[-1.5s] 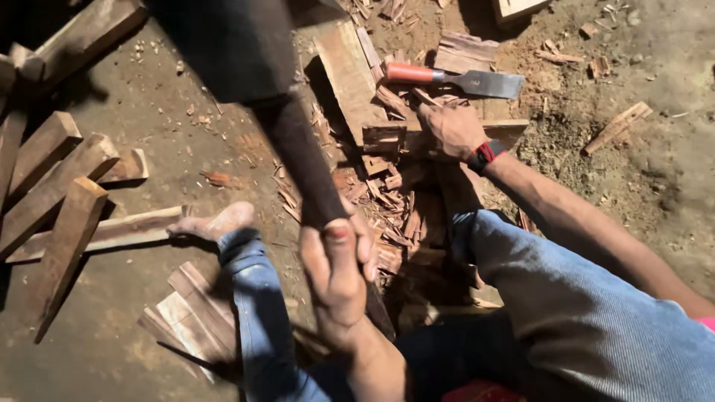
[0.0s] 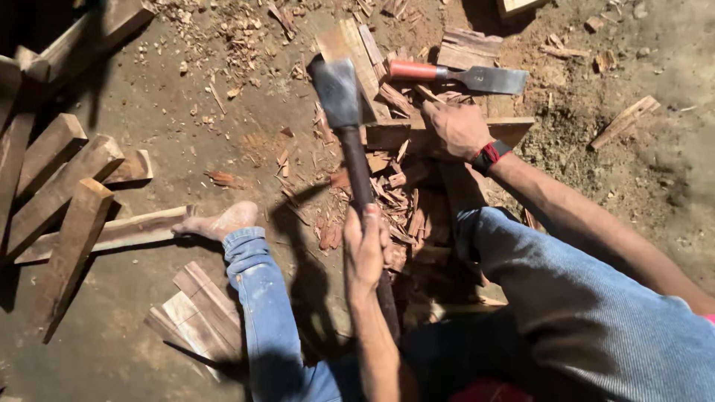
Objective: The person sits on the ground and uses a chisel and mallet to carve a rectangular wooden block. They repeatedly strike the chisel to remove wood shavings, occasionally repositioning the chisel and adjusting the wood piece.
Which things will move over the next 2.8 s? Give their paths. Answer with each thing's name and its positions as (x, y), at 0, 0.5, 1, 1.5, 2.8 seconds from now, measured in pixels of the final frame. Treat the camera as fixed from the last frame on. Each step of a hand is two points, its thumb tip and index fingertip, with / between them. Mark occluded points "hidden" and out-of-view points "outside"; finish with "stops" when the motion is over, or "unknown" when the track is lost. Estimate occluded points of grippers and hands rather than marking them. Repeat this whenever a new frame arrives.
adze with metal head and dark handle: (352, 145) (386, 160) (370, 224) (362, 214) (322, 129)
left hand: (371, 210)/(379, 217) (397, 216)/(405, 226) (376, 275)/(359, 267) (366, 263)/(361, 262) (359, 214)/(370, 212)
right hand: (438, 122)/(425, 107) (429, 129)/(420, 104) (404, 135)/(405, 82) (437, 116)/(412, 95) (432, 155)/(425, 111)

